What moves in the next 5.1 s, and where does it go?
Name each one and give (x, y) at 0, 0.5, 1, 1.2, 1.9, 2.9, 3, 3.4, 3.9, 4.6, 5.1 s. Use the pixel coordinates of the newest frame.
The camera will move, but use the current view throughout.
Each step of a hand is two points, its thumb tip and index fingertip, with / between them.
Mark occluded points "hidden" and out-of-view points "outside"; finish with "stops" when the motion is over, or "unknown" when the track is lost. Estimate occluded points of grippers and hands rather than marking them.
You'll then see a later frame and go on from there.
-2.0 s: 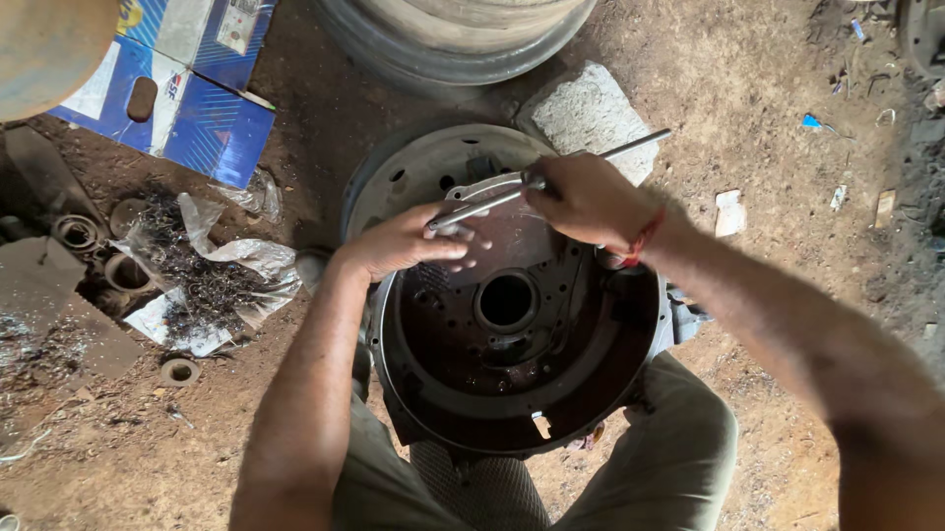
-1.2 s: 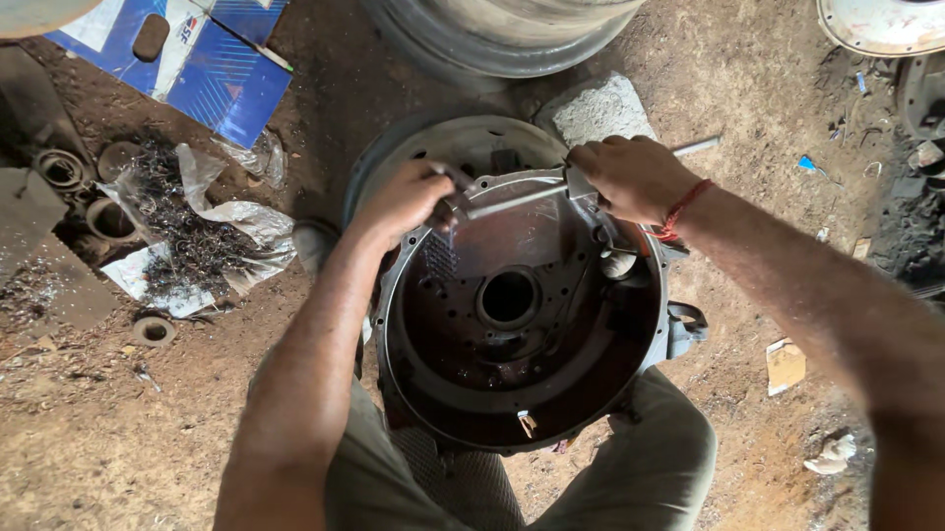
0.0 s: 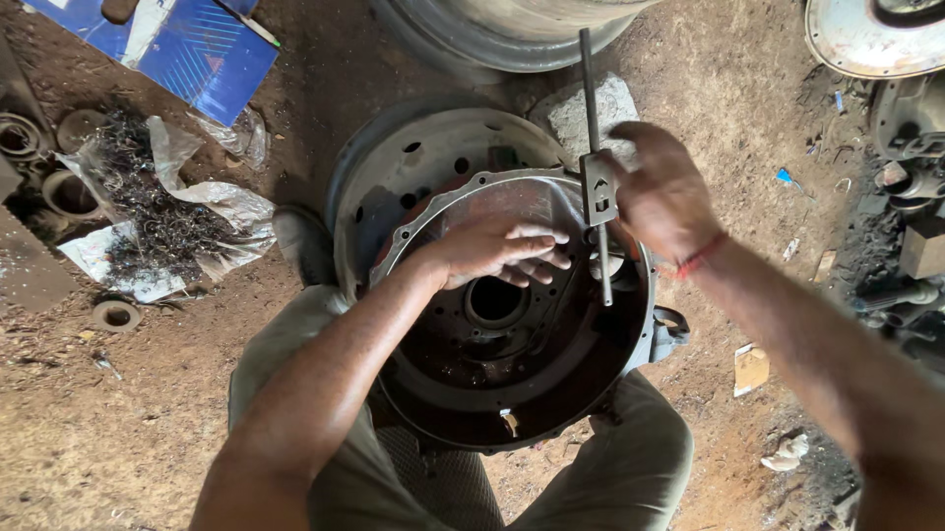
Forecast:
steel tap wrench with tap: (598, 189) (591, 189) (599, 153) (579, 163) (592, 168) (437, 205) (445, 210) (449, 208) (469, 191) (472, 232) (435, 208)
left hand: (546, 235)/(565, 235) (465, 143)/(528, 179) (488, 156)/(529, 187) (473, 152)/(523, 185) (519, 198)/(538, 201) (395, 124)/(454, 157) (401, 117)/(463, 156) (434, 120)/(477, 159) (487, 155)/(489, 183) (457, 160)/(479, 182) (431, 131)/(443, 157)
right hand: (600, 164)/(612, 139) (612, 188)/(582, 172) (563, 176)/(621, 119) (572, 200)/(576, 144) (570, 197)/(583, 159) (570, 217)/(624, 163) (550, 226)/(601, 169) (528, 317)/(522, 308) (536, 290)/(557, 279) (547, 290)/(556, 291) (550, 292)/(563, 293)

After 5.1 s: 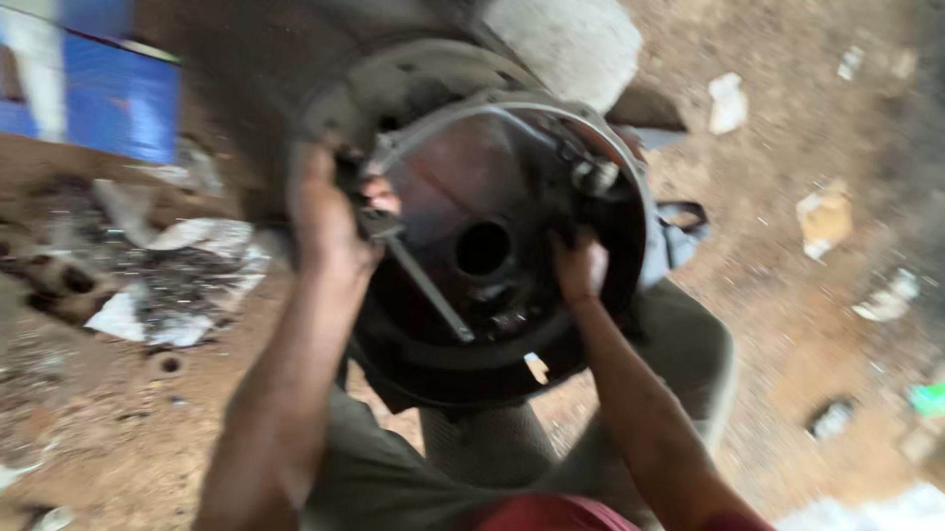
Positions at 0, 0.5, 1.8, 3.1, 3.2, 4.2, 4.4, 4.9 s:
steel tap wrench with tap: (369, 211) (367, 266) outside outside outside outside outside outside
left hand: (329, 135)/(354, 156) (332, 214)/(347, 219) outside outside outside outside outside outside
right hand: (560, 239)/(575, 234) (608, 250)/(612, 241) outside outside outside outside outside outside

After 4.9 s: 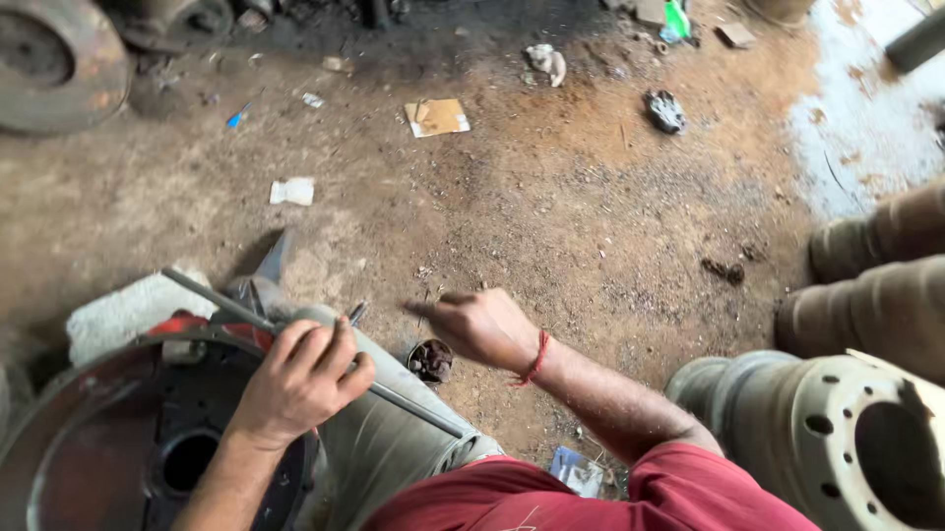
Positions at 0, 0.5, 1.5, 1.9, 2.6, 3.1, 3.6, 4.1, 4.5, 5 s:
steel tap wrench with tap: (313, 351) (334, 351) (316, 364) (348, 375) outside outside outside outside outside outside
thin metal wire pick: (428, 313) (425, 361) (414, 367) (452, 309) (365, 415) (331, 457) stops
left hand: (358, 358)/(359, 349) (359, 355)/(372, 336) (349, 344)/(328, 347) (373, 353)/(344, 355) outside outside outside outside outside outside
right hand: (440, 318)/(407, 296) (389, 356)/(379, 350) (416, 371)/(398, 344) (442, 311)/(430, 295) (265, 415)/(257, 404) (285, 427)/(291, 417) outside outside outside outside

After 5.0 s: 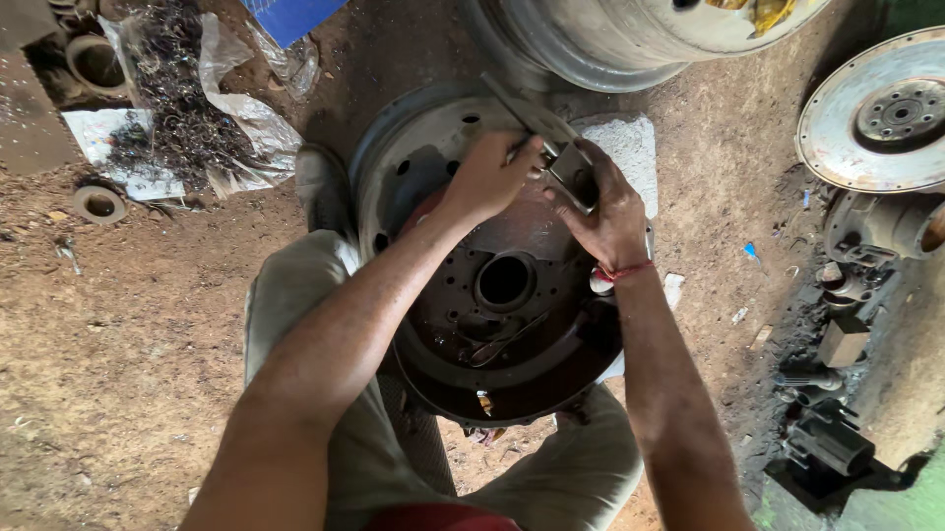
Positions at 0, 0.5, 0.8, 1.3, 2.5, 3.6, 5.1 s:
steel tap wrench with tap: (571, 174) (574, 167) (575, 174) (523, 168) (565, 169) (566, 177) (571, 161)
left hand: (541, 143)/(535, 156) (553, 153)/(547, 156) (564, 200)/(561, 202) (520, 159)/(536, 137) (547, 176)/(540, 153) (542, 208)/(513, 216) (460, 36)/(455, 26)
right hand: (549, 186)/(579, 147) (554, 168)/(573, 183) (584, 173)/(605, 132) (525, 178)/(530, 178) (574, 186)/(589, 153) (586, 163)/(613, 175) (567, 179)/(585, 147)

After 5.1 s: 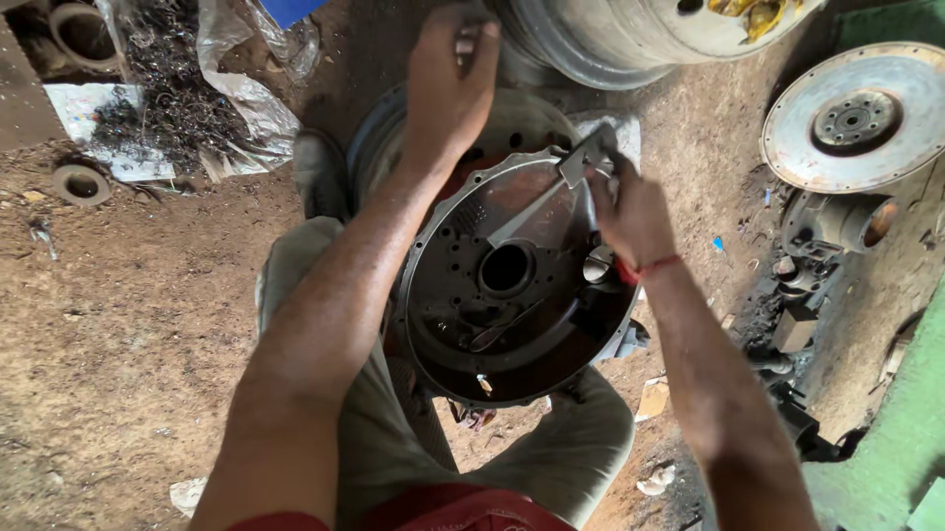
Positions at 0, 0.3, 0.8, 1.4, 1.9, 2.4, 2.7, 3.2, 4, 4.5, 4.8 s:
steel tap wrench with tap: (586, 155) (588, 158) (569, 155) (585, 163) (570, 154) (575, 167) (586, 172) (563, 164) (573, 163) (576, 162) (566, 165)
left hand: (493, 23)/(487, 12) (493, 27)/(487, 16) (465, 12)/(468, 13) (472, 20)/(474, 22) (477, 20)/(477, 15) (489, 36)/(487, 39) (467, 22)/(462, 23) (449, 7)/(451, 21) (438, 0)/(444, 4) (473, 21)/(476, 29) (553, 176)/(530, 173)
right hand: (582, 172)/(600, 142) (602, 174)/(604, 146) (571, 171)/(568, 134) (607, 119)/(616, 143) (557, 161)/(559, 141) (554, 113)/(518, 93) (629, 197)/(643, 186) (509, 148)/(498, 130) (462, 264)/(465, 226) (619, 62)/(631, 99) (538, 260)/(528, 262)

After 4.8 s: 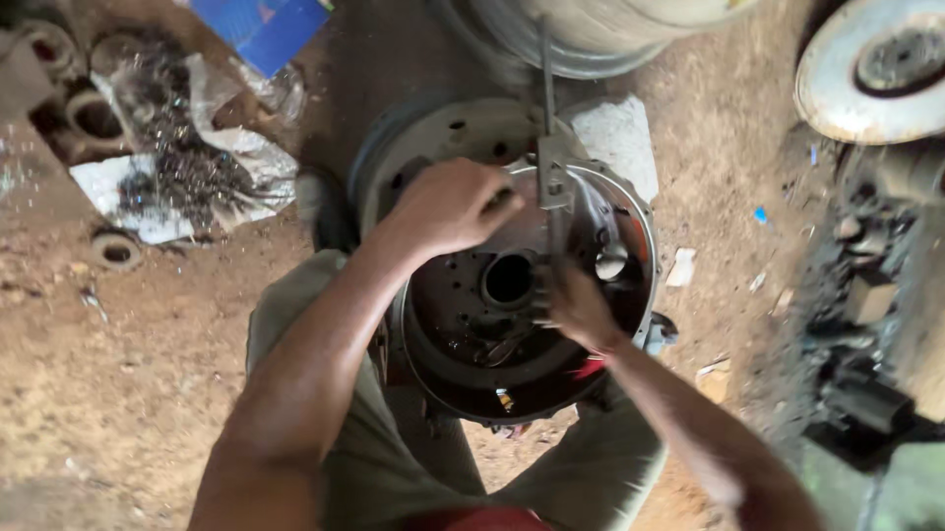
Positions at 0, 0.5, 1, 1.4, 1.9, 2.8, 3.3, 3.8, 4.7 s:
steel tap wrench with tap: (552, 174) (563, 189) (540, 188) (560, 188) (555, 190) (525, 203) (557, 211) (582, 221) (572, 213)
left hand: (521, 198)/(501, 197) (489, 244)/(462, 239) (672, 247)/(641, 244) (549, 320)/(585, 312) (610, 62)/(578, 62) (463, 305)/(461, 297) (665, 126)/(645, 134) (545, 153)/(532, 122) (528, 141)/(524, 113)
right hand: (537, 274)/(529, 277) (627, 165)/(650, 132) (440, 148)/(427, 164) (583, 316)/(576, 320) (538, 253)/(511, 264) (576, 165)/(584, 138) (502, 278)/(491, 291) (587, 272)/(590, 259) (593, 265)/(601, 258)

